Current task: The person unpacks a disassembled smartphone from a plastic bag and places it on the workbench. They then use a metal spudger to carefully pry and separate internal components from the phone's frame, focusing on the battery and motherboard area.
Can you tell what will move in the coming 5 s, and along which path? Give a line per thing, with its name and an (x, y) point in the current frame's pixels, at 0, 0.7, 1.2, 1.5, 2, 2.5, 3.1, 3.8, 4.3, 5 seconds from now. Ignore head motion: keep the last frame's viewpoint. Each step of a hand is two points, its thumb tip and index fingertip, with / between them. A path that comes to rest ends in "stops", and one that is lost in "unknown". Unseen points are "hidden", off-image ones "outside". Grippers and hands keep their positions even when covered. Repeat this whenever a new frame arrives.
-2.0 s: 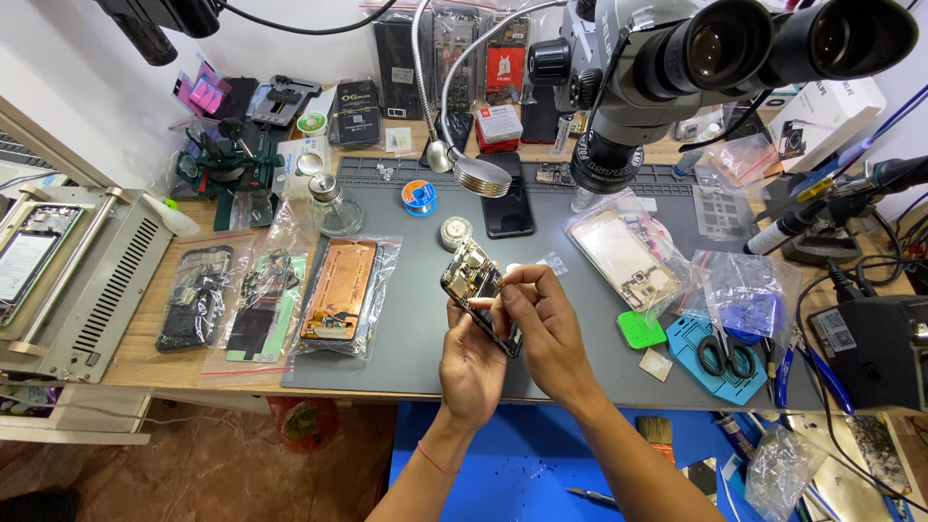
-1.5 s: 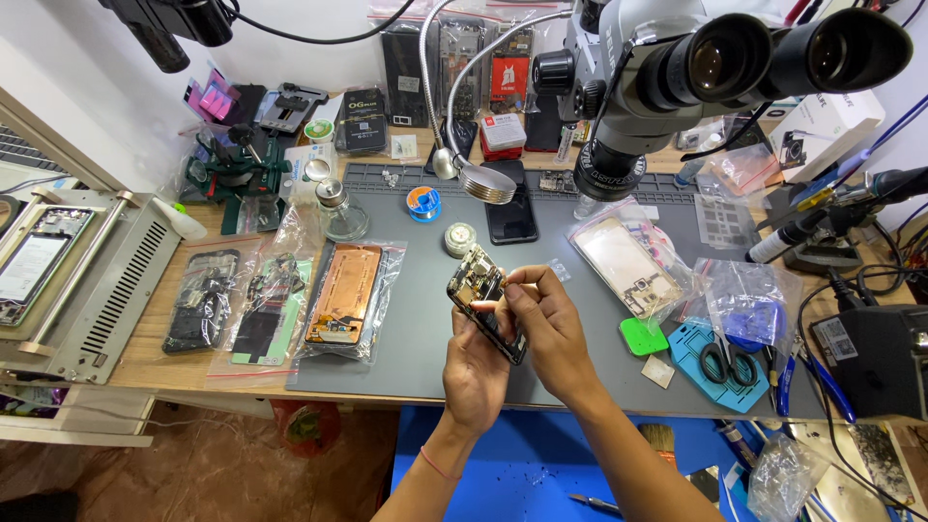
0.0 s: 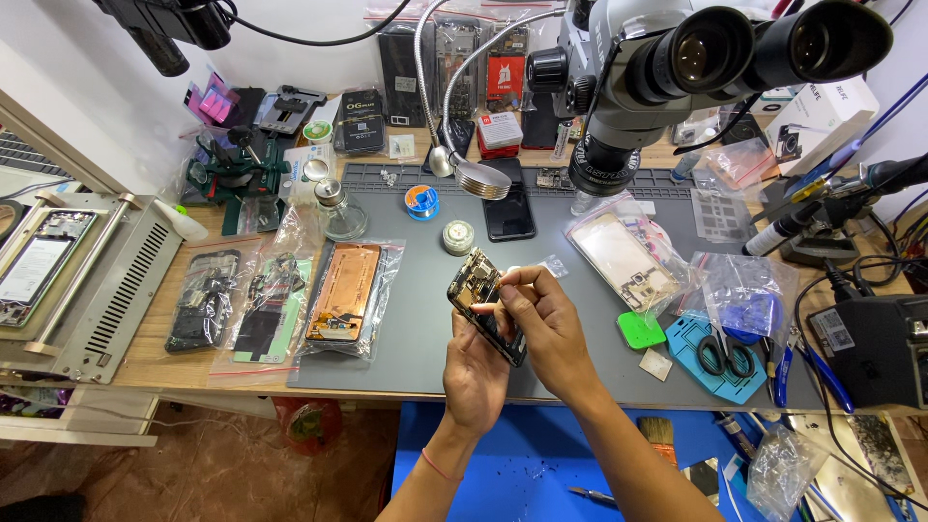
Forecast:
opened smartphone with exposed battery and motherboard: (487, 303) (491, 306) (493, 291) (494, 289) (496, 289) (497, 289) (506, 302) (494, 300) stops
left hand: (473, 326)/(486, 308) (454, 312)/(478, 282) (467, 300)/(463, 272) (463, 289)/(444, 261) (464, 290)/(450, 271) (468, 294)/(458, 272) (498, 326)/(470, 270) (508, 319)/(476, 275) (488, 312)/(480, 280) (488, 316)/(457, 277)
right hand: (505, 289)/(498, 290) (525, 282)/(518, 276) (526, 309)/(523, 307) (520, 316)/(520, 312) (526, 319)/(524, 316) (522, 323)/(521, 321) (547, 309)/(536, 308) (502, 307)/(504, 299) (497, 305)/(498, 300) (508, 302)/(509, 291)

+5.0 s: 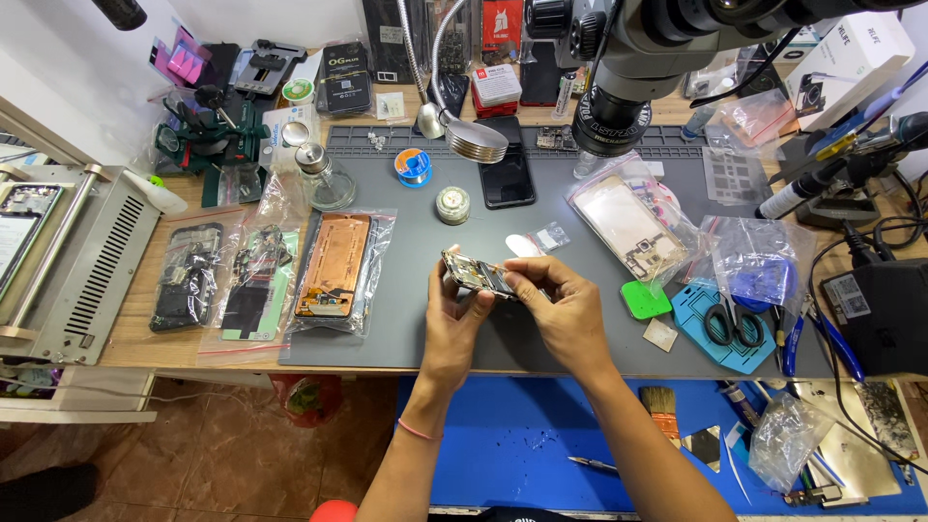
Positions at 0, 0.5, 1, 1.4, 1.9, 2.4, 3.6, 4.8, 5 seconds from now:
left hand: (486, 291)/(453, 250) (468, 292)/(442, 248) (445, 288)/(442, 247) (441, 285)/(444, 246) (440, 289)/(443, 248) (440, 287)/(445, 247) (474, 305)/(440, 248) (467, 294)/(443, 249) (459, 295)/(439, 252)
right hand: (506, 276)/(507, 265) (495, 295)/(497, 290) (493, 303)/(492, 300) (494, 309)/(489, 303) (494, 308)/(489, 304) (495, 307)/(488, 304) (484, 306)/(478, 300) (491, 299)/(492, 294) (488, 300)/(485, 296)

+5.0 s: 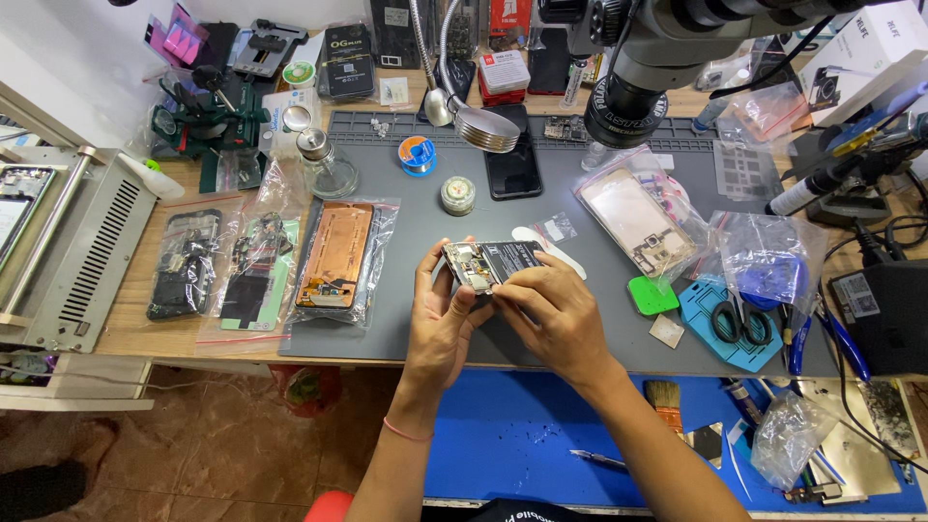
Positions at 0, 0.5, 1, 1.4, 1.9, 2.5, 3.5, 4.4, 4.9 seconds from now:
opened smartphone with exposed battery and motherboard: (497, 264) (487, 246) (476, 269) (458, 261) (458, 256) (458, 256) (458, 250) (473, 260) (467, 259)
left hand: (467, 288)/(446, 243) (472, 302)/(431, 267) (463, 291)/(465, 249) (464, 277)/(442, 243) (472, 274)/(445, 238) (477, 271)/(447, 240) (486, 276)/(444, 250) (496, 285)/(459, 253) (483, 278)/(457, 257)
right hand: (497, 294)/(494, 290) (518, 279)/(510, 274) (502, 269)/(497, 261) (508, 266)/(498, 258) (498, 277)/(498, 264) (494, 279)/(493, 267) (519, 276)/(514, 263) (782, 309)/(791, 295) outside

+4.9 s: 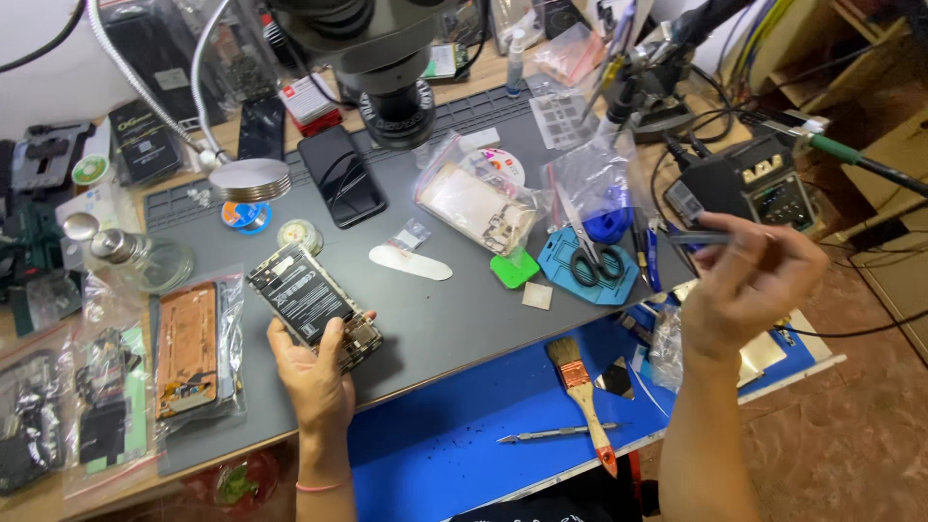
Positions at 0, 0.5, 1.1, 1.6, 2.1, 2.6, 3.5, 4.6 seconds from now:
metal tweezers: (710, 238) (469, 286) (406, 280) (402, 286) (400, 288) (396, 294) (390, 303) (403, 292)
left hand: (335, 320)/(304, 308) (321, 320)/(282, 306) (343, 316)/(293, 302) stops
right hand: (755, 229)/(763, 236) (452, 286)/(463, 279) (362, 307)/(366, 299) (359, 309)/(367, 305) (359, 308)/(364, 305) (354, 313)/(360, 308) (355, 317)/(358, 315) (360, 312)/(364, 309)

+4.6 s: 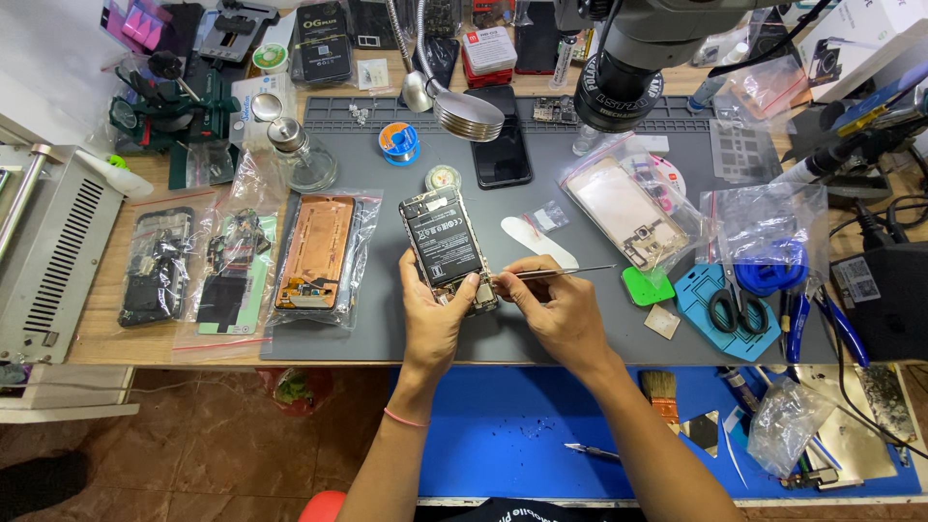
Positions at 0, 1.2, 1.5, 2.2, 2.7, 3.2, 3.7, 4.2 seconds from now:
metal tweezers: (552, 271) (559, 266) (559, 270) (544, 284) stops

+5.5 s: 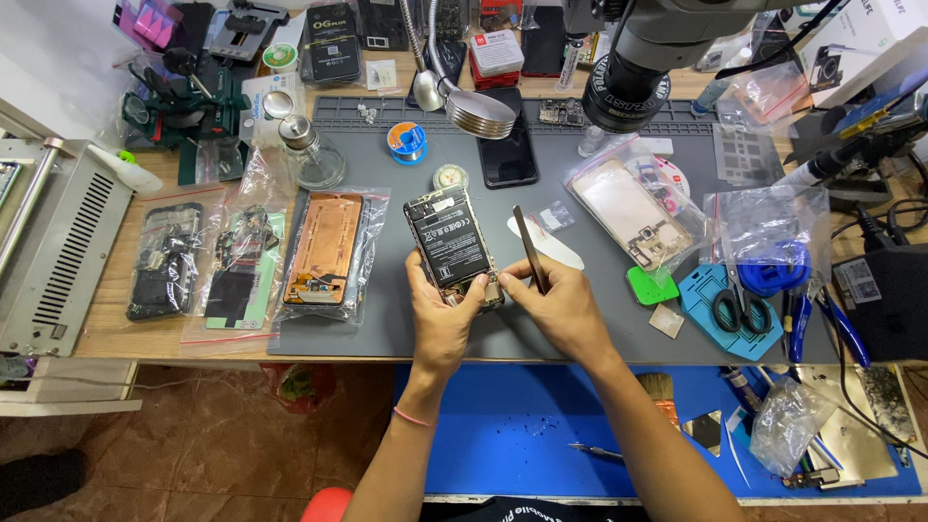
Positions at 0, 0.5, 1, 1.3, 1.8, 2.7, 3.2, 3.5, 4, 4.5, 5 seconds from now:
metal tweezers: (529, 249) (521, 248) (536, 245) (532, 244) (593, 253) (555, 292) stops
left hand: (485, 276)/(439, 243) (483, 277)/(438, 243) (480, 273)/(432, 243) (468, 264)/(422, 238) (487, 252)/(431, 251) (484, 248)/(413, 247) (471, 256)/(430, 247) stops
right hand: (502, 279)/(505, 277) (497, 281)/(503, 283) (498, 268)/(498, 266) (502, 267)/(501, 265) (587, 244)/(540, 252) (509, 271)/(509, 266) stops

